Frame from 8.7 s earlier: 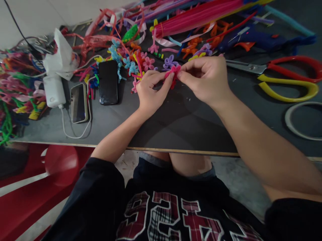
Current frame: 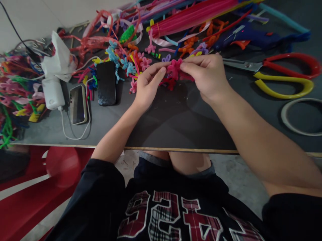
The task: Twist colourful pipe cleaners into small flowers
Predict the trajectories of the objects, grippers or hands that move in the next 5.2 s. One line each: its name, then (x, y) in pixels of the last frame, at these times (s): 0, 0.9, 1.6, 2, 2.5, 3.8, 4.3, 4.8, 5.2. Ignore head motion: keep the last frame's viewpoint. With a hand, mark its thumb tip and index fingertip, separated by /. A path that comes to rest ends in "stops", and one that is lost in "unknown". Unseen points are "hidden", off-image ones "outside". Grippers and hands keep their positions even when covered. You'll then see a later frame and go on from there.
hot pink pipe cleaner flower: (174, 68) (173, 69) (168, 68) (169, 71) (171, 65) (167, 78) (170, 74) (171, 75) (173, 67)
left hand: (165, 68)/(168, 66) (172, 76)/(169, 69) (167, 71)/(167, 70) (167, 71)/(170, 71) (165, 69)/(171, 65) (166, 69)/(169, 70) (167, 71)/(169, 69) (168, 73)/(169, 78) (171, 71)/(168, 70)
right hand: (171, 62)/(172, 71) (173, 67)/(170, 63) (167, 66)/(167, 62) (167, 78)/(166, 79) (162, 74)/(167, 78) (167, 73)/(166, 77) (165, 72)/(169, 74) (161, 76)/(169, 79) (170, 62)/(171, 69)

